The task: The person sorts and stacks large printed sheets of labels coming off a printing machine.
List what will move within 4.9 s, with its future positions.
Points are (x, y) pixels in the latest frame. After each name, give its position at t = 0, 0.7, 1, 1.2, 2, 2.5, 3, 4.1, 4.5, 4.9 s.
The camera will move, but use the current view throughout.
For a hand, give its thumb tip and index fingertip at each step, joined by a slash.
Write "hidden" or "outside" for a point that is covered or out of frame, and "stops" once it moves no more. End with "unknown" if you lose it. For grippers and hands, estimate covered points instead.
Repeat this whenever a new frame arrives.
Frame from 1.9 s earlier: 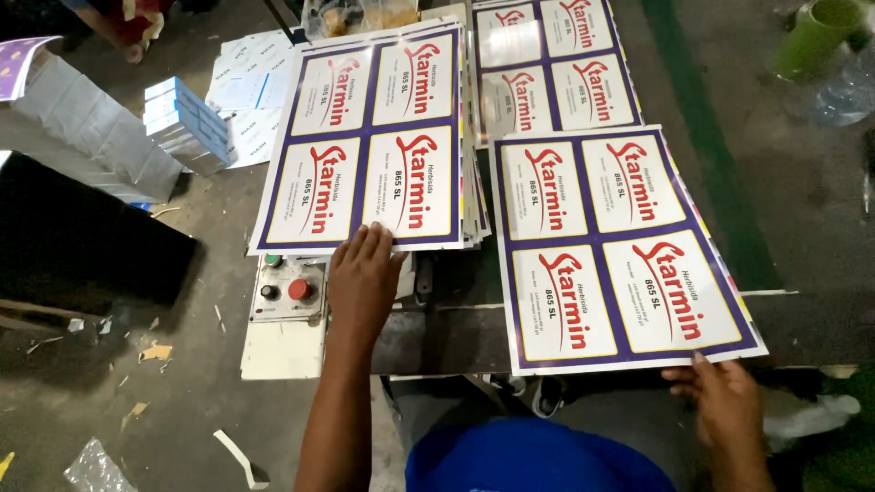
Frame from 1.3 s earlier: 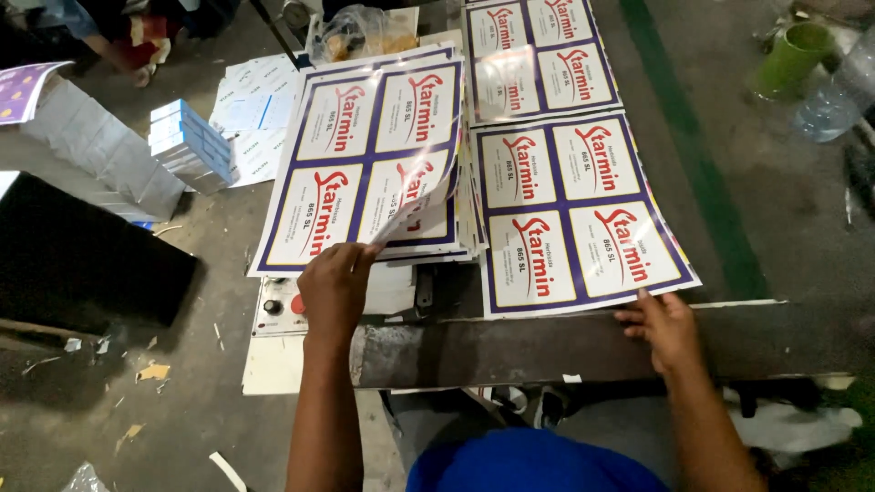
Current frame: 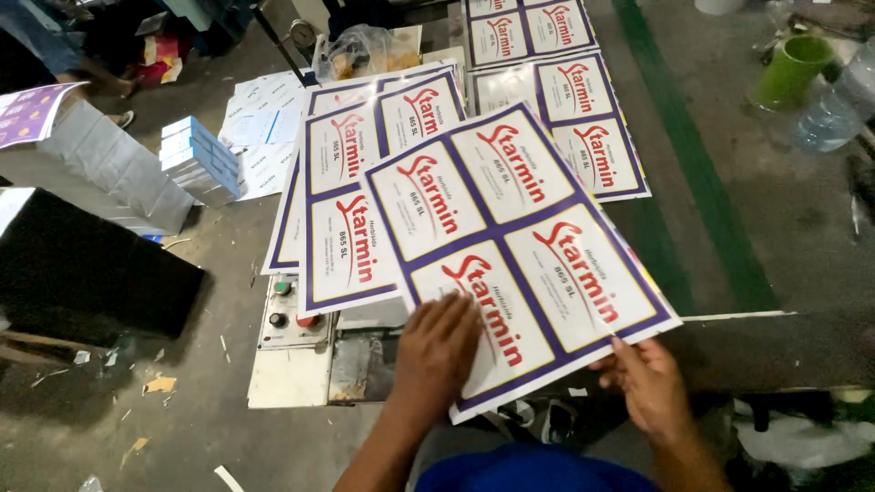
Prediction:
Starmin label sheet: (506, 243) (604, 262) (579, 229) (574, 212) (517, 55) stops
Starmin label sheet: (358, 189) (388, 193) (390, 203) (388, 204) (492, 230) (601, 252) (591, 253) (553, 169) stops
Starmin label sheet: (284, 232) (284, 232) (284, 232) (284, 232) (284, 232) (372, 167) (371, 177) (455, 235) stops
left hand: (481, 331)/(477, 309) (390, 289)/(382, 283) (395, 298)/(389, 292) (393, 303)/(386, 295) (518, 347)/(511, 324) (437, 287)/(397, 253) (396, 270)/(390, 265) (545, 378)/(541, 348) (518, 348)/(511, 323) (514, 352)/(508, 328)
right hand: (618, 341)/(608, 335) (698, 364)/(690, 360) (651, 316)/(642, 310) (641, 285)/(636, 280) (587, 322)/(580, 319) (683, 350)/(677, 346) (667, 352)/(661, 350) (571, 344)/(558, 334) (557, 323)/(548, 314) (542, 310)/(538, 308)

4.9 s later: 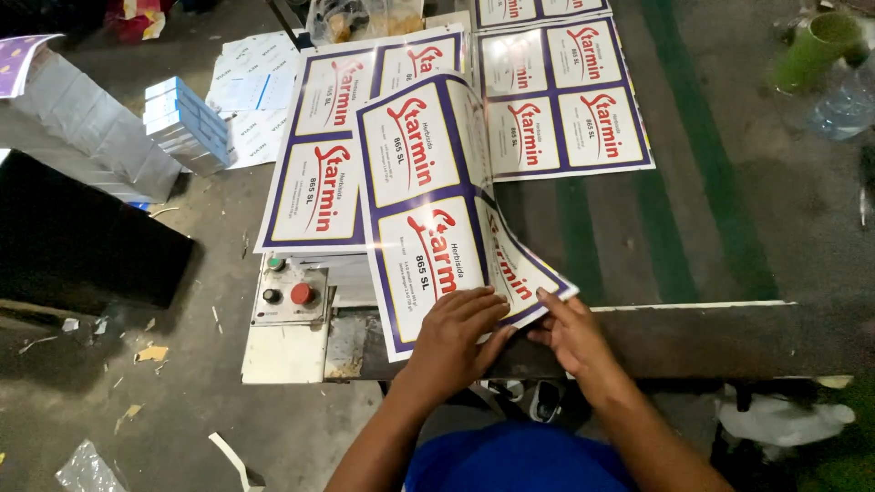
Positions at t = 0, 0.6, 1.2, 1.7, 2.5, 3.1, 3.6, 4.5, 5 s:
Starmin label sheet: (451, 205) (580, 193) (587, 161) outside outside outside outside outside hidden
Starmin label sheet: (335, 139) (381, 135) (387, 135) (383, 131) (411, 125) (587, 208) (568, 164) outside outside
Starmin label sheet: hidden hidden hidden (450, 204) (450, 204) (371, 137) (365, 131) (441, 167) outside
left hand: (510, 331)/(506, 308) (431, 258)/(407, 226) (414, 246)/(408, 241) (400, 226)/(394, 222) (496, 262)/(498, 238) (423, 252)/(416, 236) (405, 239)/(400, 236) (523, 284)/(520, 267) (448, 247)/(433, 221)
right hand: (543, 293)/(539, 291) (651, 305)/(647, 301) (651, 264)/(647, 262) (645, 238)/(645, 232) (534, 248)/(522, 239) (678, 300)/(674, 294) (649, 252)/(645, 253) (545, 281)/(535, 272) (642, 287)/(641, 263)

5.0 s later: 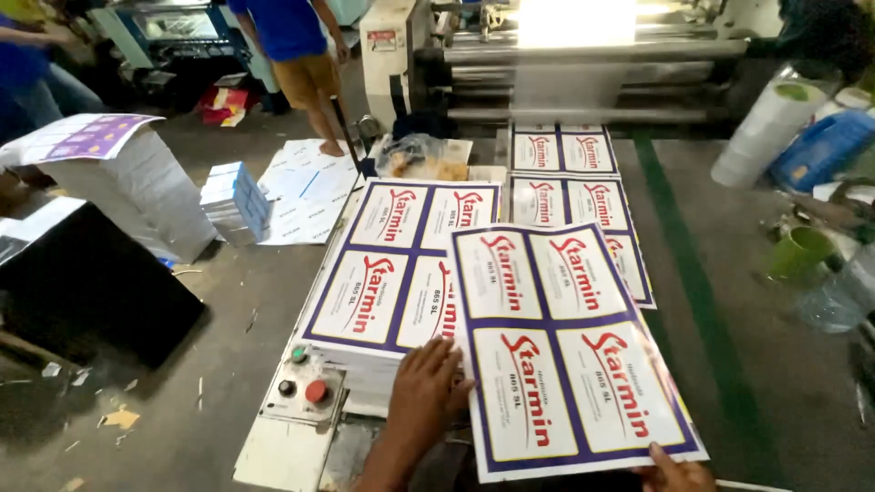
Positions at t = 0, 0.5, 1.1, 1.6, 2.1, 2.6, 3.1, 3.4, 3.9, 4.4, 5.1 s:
Starmin label sheet: (407, 254) (418, 277) (453, 271) (490, 285) (569, 312) (617, 384) (606, 368) (606, 341) (574, 212) stops
Starmin label sheet: (563, 332) (575, 328) (594, 321) (588, 218) stops
Starmin label sheet: hidden hidden hidden (431, 257) (431, 257) (469, 276) (481, 291) (460, 279) (419, 307) (500, 322) (627, 385)
Starmin label sheet: hidden hidden hidden hidden hidden hidden (336, 259) (336, 259) (336, 259) (336, 259) (459, 275)
left hand: (472, 389)/(460, 360) (434, 370)/(433, 367) (437, 363)/(435, 358) (528, 420)/(528, 404) (496, 386)/(496, 367) (442, 382)/(439, 363) (428, 367)/(422, 364) (414, 346)/(409, 339) (528, 433)/(524, 417) (455, 389)/(447, 365) (426, 375)/(426, 368)

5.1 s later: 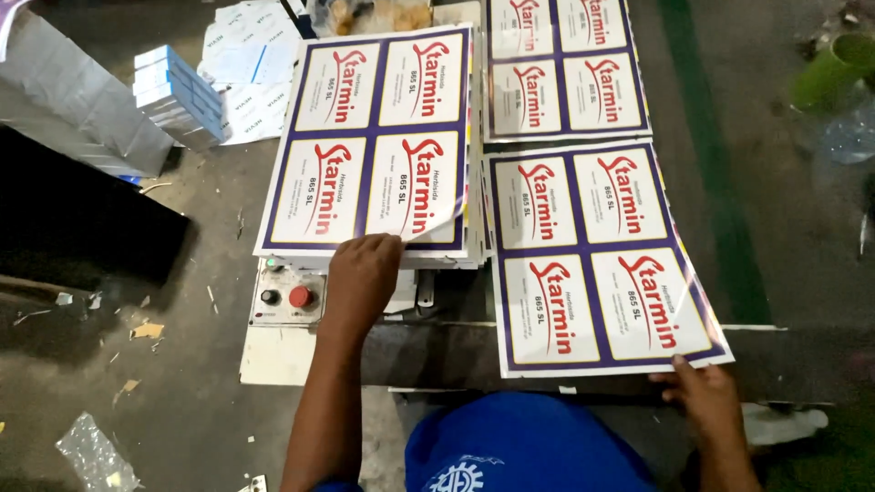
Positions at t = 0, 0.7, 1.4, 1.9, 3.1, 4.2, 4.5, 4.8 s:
Starmin label sheet: (591, 251) (545, 131) (545, 131) (545, 131) (545, 131) (545, 131) (545, 131) hidden
Starmin label sheet: (373, 134) (348, 113) (457, 189) (595, 258) (580, 189) (545, 51) stops
Starmin label sheet: hidden (239, 131) (239, 131) (337, 136) (382, 156) (534, 201) (590, 255) (591, 257)
Starmin label sheet: hidden hidden hidden hidden (426, 216) (389, 155) (396, 160) (387, 167)
left hand: (396, 250)/(396, 244) (414, 250)/(410, 244) (474, 289)/(472, 266) (411, 256)/(407, 245) (361, 243)/(354, 235) (451, 288)/(433, 246) (414, 277)/(414, 253) (397, 253)/(393, 246)
right hand: (677, 358)/(672, 354) (627, 309)/(626, 298) (592, 298)/(587, 292) (677, 361)/(677, 353) (633, 291)/(626, 291) (657, 324)/(656, 310) (694, 378)/(695, 367) (680, 384)/(676, 383)

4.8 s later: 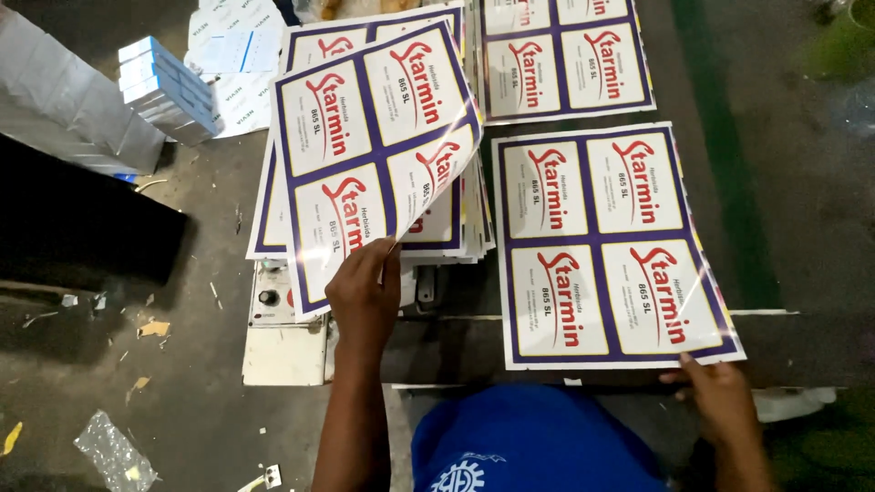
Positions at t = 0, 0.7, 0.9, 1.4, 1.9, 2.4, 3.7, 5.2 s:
Starmin label sheet: (599, 242) (589, 167) (589, 167) (589, 167) (589, 167) (589, 167) (589, 167) hidden
Starmin label sheet: (379, 157) (382, 169) (419, 186) (503, 196) (598, 249) (589, 231) (575, 2) (575, 2)
Starmin label sheet: (431, 219) (431, 219) (431, 219) (431, 219) (364, 136) (346, 122) (461, 193) (580, 192)
Starmin label sheet: hidden hidden hidden hidden hidden (440, 211) (440, 211) (360, 131)
left hand: (395, 247)/(390, 240) (400, 267)/(399, 244) (470, 288)/(476, 265) (454, 266)/(443, 242) (425, 258)/(417, 243) (401, 241)/(395, 234) (527, 312)/(518, 288) (352, 211)/(343, 206)
right hand: (685, 356)/(681, 354) (639, 315)/(629, 307) (580, 303)/(572, 288) (604, 290)/(597, 287) (673, 307)/(672, 291) (663, 334)/(658, 329) (564, 293)/(555, 286) (646, 289)/(642, 285)

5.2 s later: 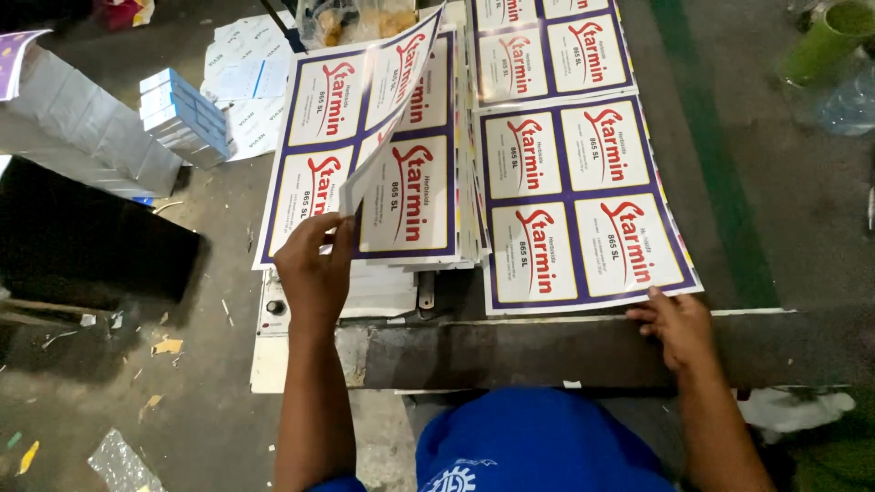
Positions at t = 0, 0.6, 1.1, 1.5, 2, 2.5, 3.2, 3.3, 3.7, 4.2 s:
Starmin label sheet: (574, 197) (524, 59) (524, 59) (524, 59) (524, 59) (524, 59) (524, 59) (524, 59) hidden hidden
Starmin label sheet: (353, 148) (408, 214) (512, 215) (593, 232) (585, 244) (569, 193) (573, 125) stops
Starmin label sheet: (410, 184) (410, 184) (410, 184) (334, 143) (351, 151) (366, 172) (453, 201) (469, 205) (573, 228) (590, 246)
Starmin label sheet: hidden hidden hidden hidden (431, 235) (431, 235) (431, 235) (431, 235) (353, 147) (342, 150)
left hand: (351, 223)/(343, 219) (525, 316)/(522, 291) (443, 259)/(430, 232) (407, 264)/(398, 242) (390, 253)/(384, 251) (389, 265)/(384, 258) (529, 321)/(524, 295) (492, 302)/(488, 278) (416, 275)/(405, 240) (372, 238)/(368, 235)
right hand: (654, 294)/(650, 290) (546, 305)/(533, 292) (635, 300)/(622, 282) (689, 321)/(683, 305) (684, 356)/(678, 349) (664, 295)/(660, 286) (566, 298)/(555, 290) (584, 302)/(576, 294) (679, 335)/(675, 330) (693, 355)/(686, 351)

